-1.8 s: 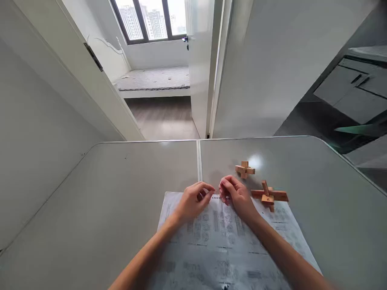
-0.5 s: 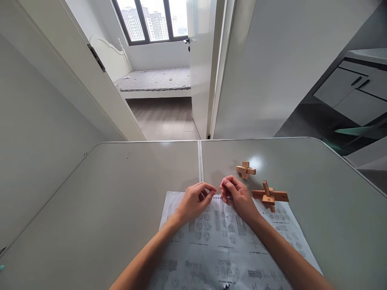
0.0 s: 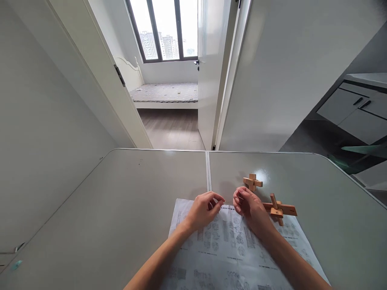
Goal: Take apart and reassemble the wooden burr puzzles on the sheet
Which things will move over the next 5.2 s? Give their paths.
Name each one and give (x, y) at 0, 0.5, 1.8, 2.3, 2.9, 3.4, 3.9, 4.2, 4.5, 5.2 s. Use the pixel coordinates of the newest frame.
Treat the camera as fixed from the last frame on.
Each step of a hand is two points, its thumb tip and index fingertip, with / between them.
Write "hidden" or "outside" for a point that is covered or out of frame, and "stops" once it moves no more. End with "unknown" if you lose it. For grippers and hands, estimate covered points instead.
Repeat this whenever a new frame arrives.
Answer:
wooden puzzle plank with side notch: (281, 209) (279, 210) (255, 210) (218, 194) (218, 194) (220, 195) (215, 189) (211, 185) (213, 187) (216, 189)
wooden puzzle plank with center slot: (277, 212) (276, 211) (254, 203) (215, 189) (218, 189) (221, 190) (212, 184) (208, 183) (210, 184) (212, 184)
wooden puzzle crosspiece plank: (275, 203) (274, 203) (248, 209) (213, 195) (216, 195) (219, 197) (212, 190) (208, 186) (210, 187) (213, 189)
left hand: (222, 202)/(225, 204) (222, 203)/(225, 206) (224, 199)/(225, 203) (201, 187)/(222, 187) (222, 205)/(221, 182) (227, 211)/(223, 184) (217, 195)/(218, 180) (210, 187)/(214, 178) (215, 190)/(216, 183) (219, 193)/(218, 185)
right hand: (238, 189)/(239, 199) (272, 206)/(264, 211) (242, 213)/(234, 215) (207, 201)/(209, 214) (210, 201)/(210, 211) (211, 205)/(215, 209) (213, 201)/(217, 207) (214, 193)/(212, 208) (211, 196)/(211, 212) (212, 195)/(211, 209)

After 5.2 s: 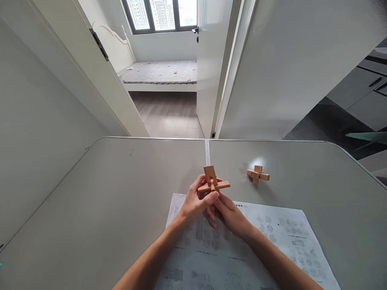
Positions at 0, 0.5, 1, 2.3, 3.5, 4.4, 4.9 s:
wooden puzzle crosspiece plank: (213, 186) (208, 184) stops
left hand: (220, 193)/(218, 181) (213, 188)/(215, 177) (209, 183)/(214, 178) stops
right hand: (211, 194)/(209, 207) (209, 196)/(210, 212) (208, 195)/(210, 213) (207, 196)/(211, 215) (209, 196)/(211, 214) stops

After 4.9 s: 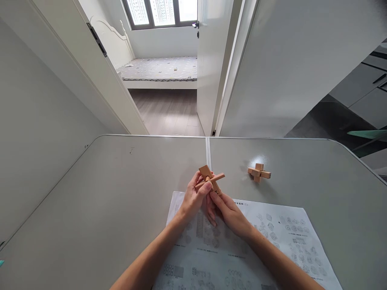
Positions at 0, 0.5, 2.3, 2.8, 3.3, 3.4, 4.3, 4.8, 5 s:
wooden puzzle plank with side notch: (211, 180) (213, 183) (217, 180) (217, 182) (219, 184) stops
wooden puzzle crosspiece plank: (207, 180) (209, 182) (210, 184) (210, 186) (211, 187) (211, 187) (221, 193) stops
left hand: (211, 181)/(215, 176) (214, 184)/(218, 176) (209, 182)/(218, 175) (208, 185)/(216, 176) (210, 187)/(217, 178) (211, 187)/(217, 178) (228, 205)/(216, 176) stops
right hand: (211, 192)/(211, 209) (220, 186)/(209, 208) (219, 188)/(214, 208) (218, 189)/(214, 211) (217, 191)/(216, 214) (217, 190)/(215, 213) (210, 196)/(210, 189) (206, 198)/(214, 185) (207, 197)/(214, 183)

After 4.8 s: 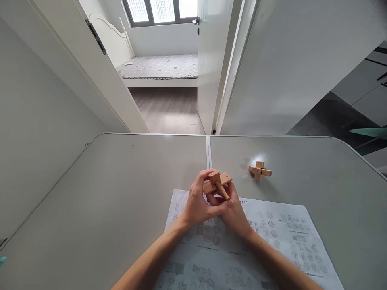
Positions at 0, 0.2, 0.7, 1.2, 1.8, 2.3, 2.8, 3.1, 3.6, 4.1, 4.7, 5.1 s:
wooden puzzle plank with side notch: (220, 182) (220, 182) (220, 182) (220, 181) (226, 184) (220, 181) (223, 184) (221, 185) (221, 183) (220, 184) (211, 192) (208, 199)
wooden puzzle plank with center slot: (215, 179) (215, 179) (215, 179) (215, 180) (219, 184) (212, 178) (214, 180) (213, 178) (211, 176) (207, 175) (204, 175) (201, 175)
wooden puzzle crosspiece plank: (223, 191) (223, 191) (222, 190) (223, 192) (226, 198) (219, 189) (220, 192) (218, 189) (215, 185) (209, 181) (203, 178) (199, 176)
left hand: (228, 203)/(218, 174) (228, 202)/(218, 174) (227, 203)/(218, 174) (230, 204)/(219, 175) (232, 211)/(223, 179) (226, 200)/(218, 174) (226, 202)/(225, 178) (224, 198)/(222, 178) (222, 190)/(221, 176) (214, 182)/(215, 175) (205, 174)/(209, 173) (196, 170)/(205, 171)
right hand: (206, 196)/(214, 183) (207, 195)/(214, 181) (212, 188)/(212, 182) (214, 187)/(216, 185) (213, 188)/(217, 189) (213, 190)/(214, 181) (225, 182)/(217, 179) (223, 182)/(215, 179) (221, 183)/(214, 182) (220, 183)/(216, 191) (216, 185)/(213, 191) (209, 192)/(211, 199)

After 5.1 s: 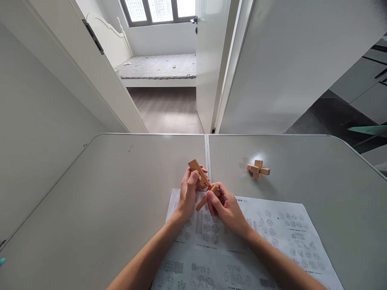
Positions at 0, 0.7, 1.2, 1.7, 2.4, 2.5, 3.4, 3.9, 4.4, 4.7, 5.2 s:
wooden puzzle plank with side notch: (207, 198) (205, 201) (201, 209) stops
wooden puzzle plank with center slot: (199, 174) (201, 173) (200, 174) (211, 176) (213, 177) (213, 177) (208, 174) (210, 174) (211, 176) stops
wooden puzzle crosspiece plank: (197, 176) (200, 175) (199, 175) (217, 186) (220, 189) (220, 189) (213, 183) (214, 184) (214, 186) stops
left hand: (195, 170)/(203, 170) (200, 171)/(205, 171) (199, 171)/(205, 171) (224, 192)/(217, 175) (226, 197)/(220, 176) (226, 198)/(220, 176) (219, 186)/(215, 174) (220, 189)/(216, 175) (222, 192)/(217, 172) (221, 192)/(219, 173) (224, 197)/(220, 175)
right hand: (208, 191)/(210, 198) (207, 192)/(211, 203) (210, 189)/(210, 192) (212, 189)/(212, 176) (213, 187)/(215, 179) (213, 187)/(214, 178) (214, 185)/(211, 177) stops

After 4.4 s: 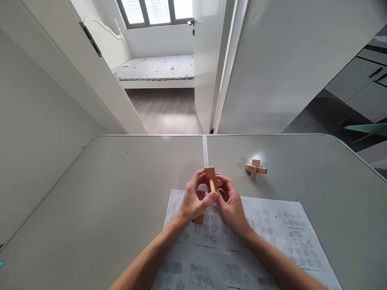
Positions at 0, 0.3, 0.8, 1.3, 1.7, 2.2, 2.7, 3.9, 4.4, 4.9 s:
wooden puzzle plank with center slot: (210, 176) (211, 175) (211, 176) (211, 176) (213, 176) (215, 178) (214, 178) (219, 186) (223, 182) (215, 177)
wooden puzzle crosspiece plank: (212, 185) (213, 185) (214, 188) (214, 190) (215, 189) (208, 185) (200, 182) (208, 183) (193, 172) (187, 187)
left hand: (220, 191)/(215, 172) (220, 192)/(218, 173) (222, 197)/(218, 174) (223, 203)/(215, 172) (223, 204)/(217, 171) (210, 187)/(211, 168) (206, 178)/(210, 179) (204, 178)/(209, 179) (190, 170)/(191, 169) (187, 166)/(187, 186)
right hand: (212, 186)/(212, 177) (212, 186)/(210, 178) (212, 187)/(209, 178) (212, 186)/(209, 179) (214, 185)/(212, 181) (215, 184)/(215, 184) (213, 185)/(215, 185) (221, 179)/(213, 177) (225, 176)/(219, 176) (217, 171)/(213, 172)

